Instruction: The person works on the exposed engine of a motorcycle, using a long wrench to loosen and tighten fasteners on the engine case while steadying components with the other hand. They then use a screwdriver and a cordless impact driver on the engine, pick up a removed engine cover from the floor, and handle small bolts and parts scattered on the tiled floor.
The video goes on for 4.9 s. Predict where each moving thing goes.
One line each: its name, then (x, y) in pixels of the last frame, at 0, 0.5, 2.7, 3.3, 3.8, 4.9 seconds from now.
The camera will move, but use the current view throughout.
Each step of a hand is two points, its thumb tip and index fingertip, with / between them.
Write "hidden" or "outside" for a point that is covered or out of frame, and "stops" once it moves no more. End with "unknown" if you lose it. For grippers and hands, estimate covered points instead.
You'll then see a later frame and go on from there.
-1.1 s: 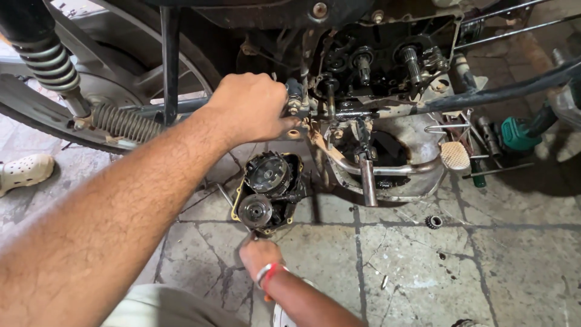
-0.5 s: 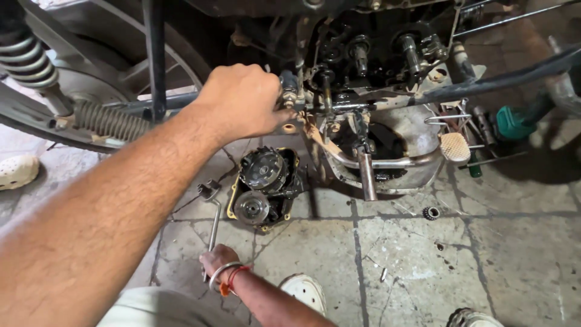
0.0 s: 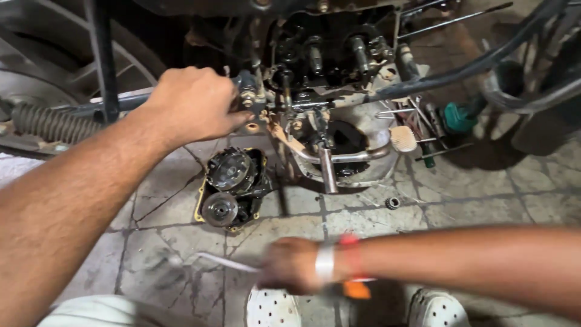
long bent metal wrench with pronged head: (214, 260) (485, 189) (501, 191) stops
kick-start lever with black rubber grip: hidden hidden outside outside (486, 216) (347, 260)
left hand: (245, 122)/(220, 112) (239, 120)/(205, 112) (240, 112)/(222, 110) (229, 111)/(204, 103) (260, 122)/(225, 113) (426, 136)/(405, 111)
right hand: (277, 287)/(264, 283) (530, 233)/(519, 231) outside outside (505, 252)/(507, 246) (437, 235)/(427, 219)

